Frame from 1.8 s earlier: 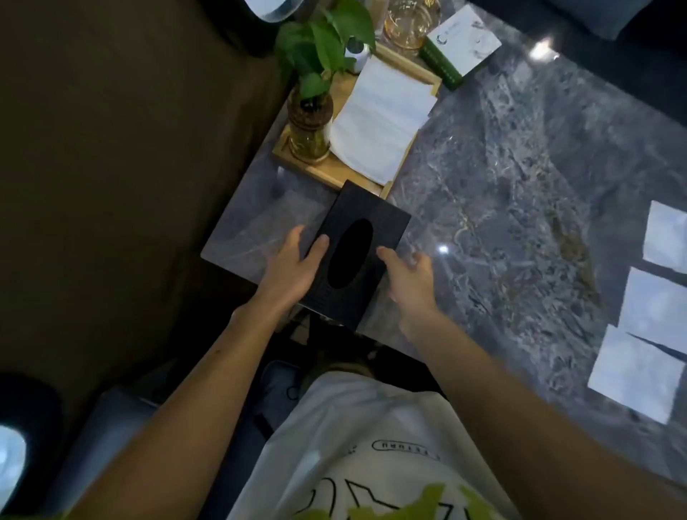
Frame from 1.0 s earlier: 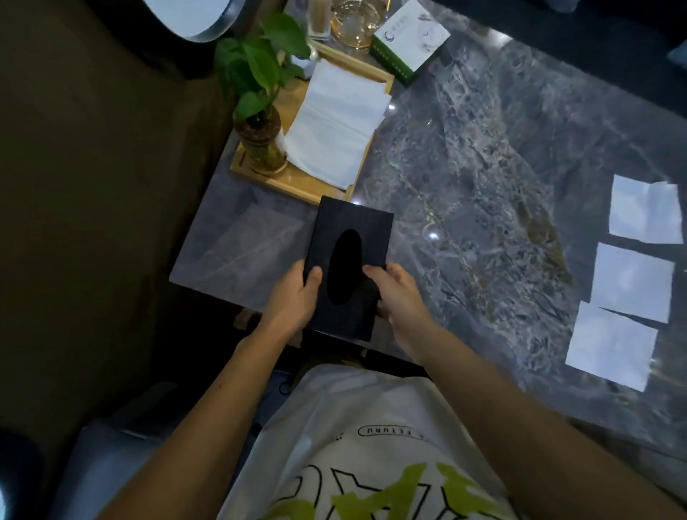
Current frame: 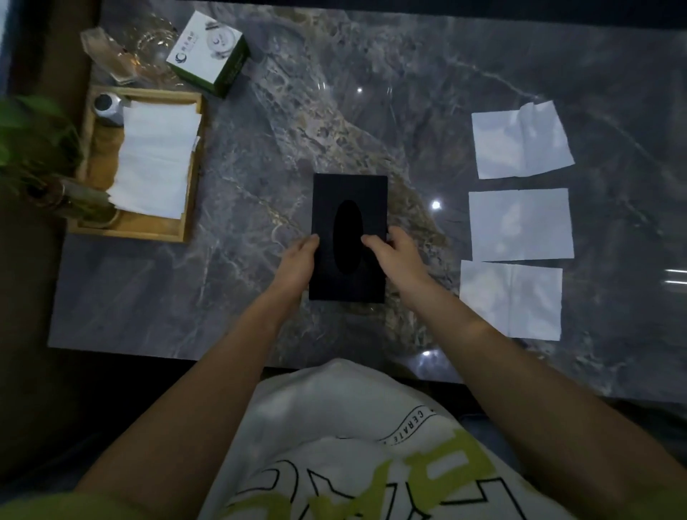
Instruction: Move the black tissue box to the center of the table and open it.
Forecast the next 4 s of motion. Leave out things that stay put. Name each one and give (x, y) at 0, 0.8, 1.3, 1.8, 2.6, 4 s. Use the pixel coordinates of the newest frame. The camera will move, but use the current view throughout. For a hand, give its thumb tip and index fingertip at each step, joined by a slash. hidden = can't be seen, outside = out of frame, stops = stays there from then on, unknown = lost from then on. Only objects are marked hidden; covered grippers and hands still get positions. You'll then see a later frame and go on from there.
black tissue box: (349, 237) (351, 233) (339, 222) (350, 219) (328, 233) (302, 242)
left hand: (315, 236)/(328, 240) (306, 243)/(306, 240) (310, 216)/(335, 226) (324, 228)/(324, 213) (360, 262)/(307, 210) (242, 239)/(256, 241)
right hand: (364, 233)/(369, 233) (364, 243)/(376, 230) (360, 209)/(349, 221) (338, 229)/(350, 219) (361, 217)/(354, 221) (365, 254)/(360, 223)

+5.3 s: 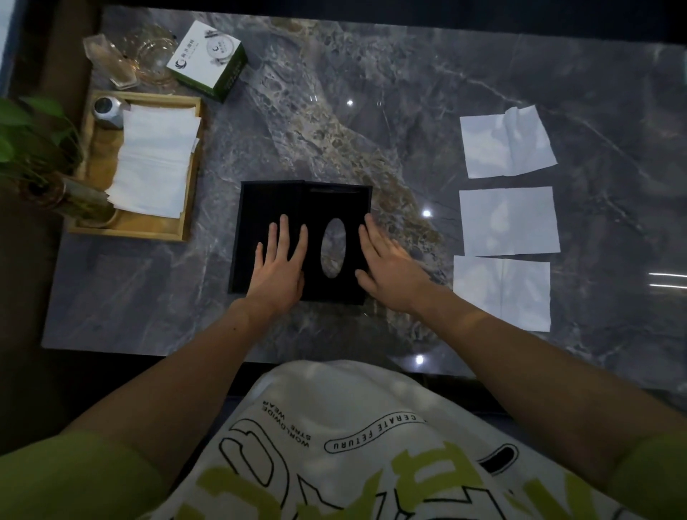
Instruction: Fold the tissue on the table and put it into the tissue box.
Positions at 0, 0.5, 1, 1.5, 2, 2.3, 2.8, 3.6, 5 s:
white tissue: (502, 293) (502, 293) (502, 293) (519, 295) (517, 303) (513, 303) (510, 298) (486, 284) (354, 253)
left hand: (299, 273)/(301, 225) (326, 253)/(317, 216) (440, 275)/(439, 252) (488, 299)/(471, 296) (491, 317)/(497, 325) (499, 318)/(500, 321) (485, 307)/(483, 310) (445, 277)/(448, 280) (304, 246)/(321, 244)
right hand: (358, 270)/(365, 225) (378, 271)/(382, 225) (498, 284)/(515, 254) (516, 273)/(513, 248) (501, 276)/(499, 264) (501, 282)/(496, 270) (514, 272)/(504, 272) (499, 264)/(486, 251) (394, 238)/(382, 240)

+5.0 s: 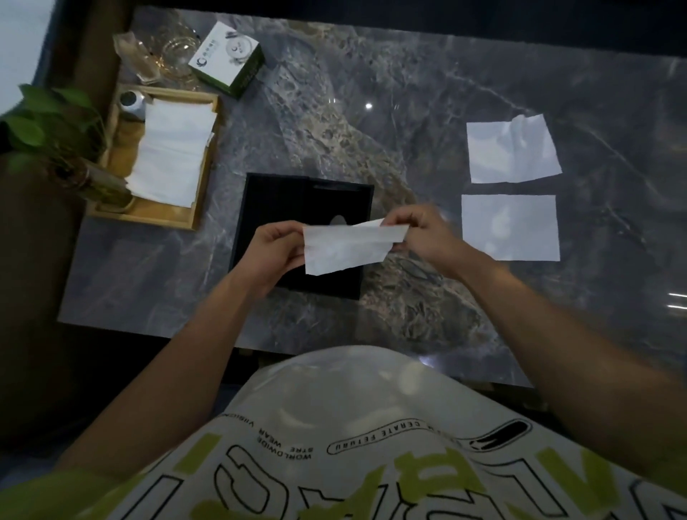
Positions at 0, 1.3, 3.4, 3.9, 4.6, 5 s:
white tissue: (349, 247) (318, 269) (335, 233) stops
left hand: (304, 238)/(320, 236) (300, 250)/(306, 254) (318, 257)/(326, 231) (315, 261)/(324, 227) (313, 264)/(326, 227) (350, 263)/(360, 225)
right hand: (390, 235)/(377, 235) (328, 256)/(330, 244) (348, 250)/(346, 239) (346, 257)/(343, 242) (350, 265)/(342, 226) (376, 271)/(381, 226)

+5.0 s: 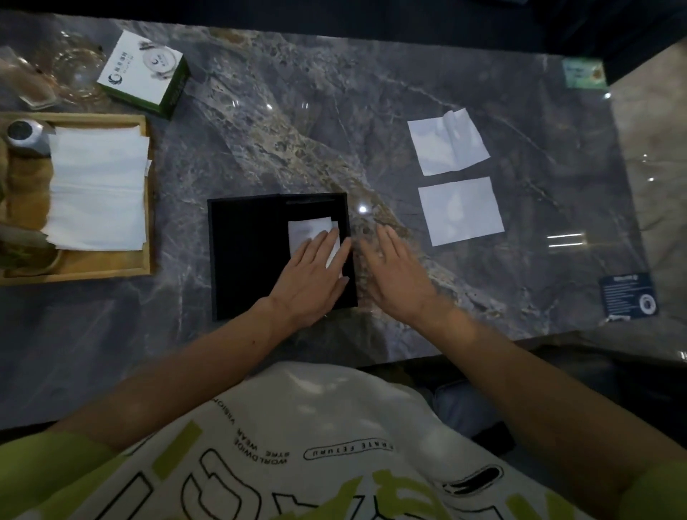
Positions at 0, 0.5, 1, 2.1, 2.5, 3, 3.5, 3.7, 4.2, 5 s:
white tissue: (460, 211) (460, 211) (460, 211) (463, 215) (472, 218) (461, 229) (381, 244) (349, 247) (351, 246) (358, 271)
left hand: (348, 273)/(348, 234) (439, 252)/(427, 221) (465, 233)/(444, 234) (469, 221)/(462, 225) (473, 216)/(467, 218) (441, 232)/(440, 231) (357, 242)/(359, 234) (320, 249)/(326, 239) (307, 261)/(321, 254) (328, 268)/(326, 248)
right hand: (371, 275)/(367, 232) (448, 251)/(450, 212) (482, 222)/(482, 188) (467, 199)/(467, 197) (480, 196)/(477, 201) (480, 217)/(469, 214) (410, 243)/(397, 233) (379, 247)/(370, 232) (377, 244)/(372, 235) (385, 220)/(368, 225)

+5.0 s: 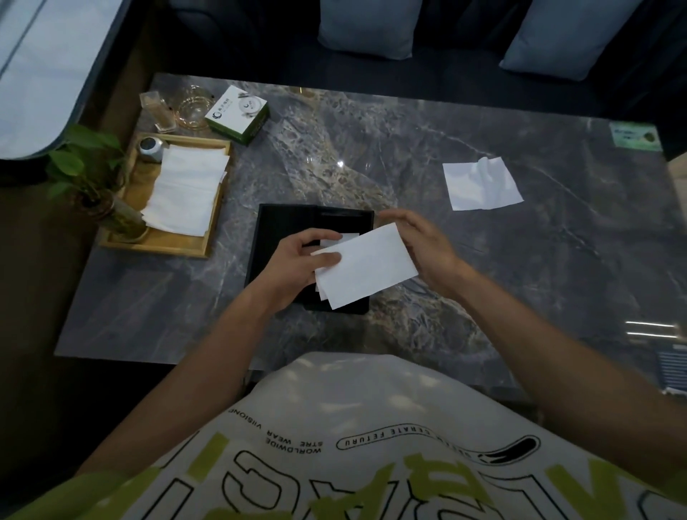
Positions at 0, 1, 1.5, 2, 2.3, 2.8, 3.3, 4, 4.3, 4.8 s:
white tissue: (365, 265) (342, 281) (342, 274) (343, 260) (343, 256) (341, 254) (336, 257) stops
left hand: (339, 257)/(340, 241) (332, 268)/(329, 267) (321, 258)/(313, 252) (324, 260)/(322, 250) (331, 266)/(330, 265) (332, 273)/(331, 261) (344, 291)/(341, 256) (341, 289)/(339, 264) (340, 280)/(336, 261) (370, 257)/(362, 239)
right hand: (394, 222)/(378, 224) (353, 267)/(357, 262) (356, 266)/(365, 249) (361, 256)/(351, 250) (358, 253)/(355, 247) (352, 262)/(351, 258) (354, 257)/(341, 238) (357, 264)/(342, 246) (364, 259)/(345, 236) (392, 259)/(390, 225)

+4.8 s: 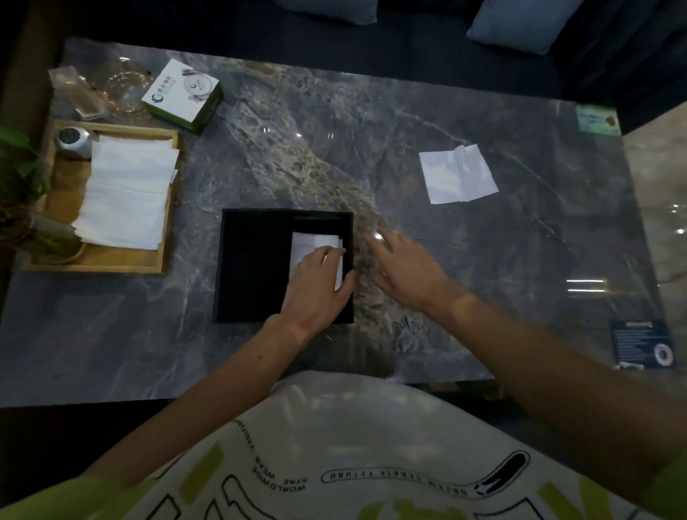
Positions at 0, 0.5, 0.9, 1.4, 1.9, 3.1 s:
creased white tissue: (457, 175) (457, 175) (457, 175) (455, 172) (448, 179) (476, 219)
left hand: (355, 271)/(344, 249) (451, 241)/(434, 220) (470, 205)/(447, 189) (452, 189)/(428, 178) (437, 180)/(421, 175) (443, 233)/(442, 236)
right hand: (378, 269)/(373, 230) (468, 238)/(468, 203) (491, 208)/(492, 181) (481, 177)/(488, 160) (477, 177)/(480, 166) (518, 203)/(492, 201)

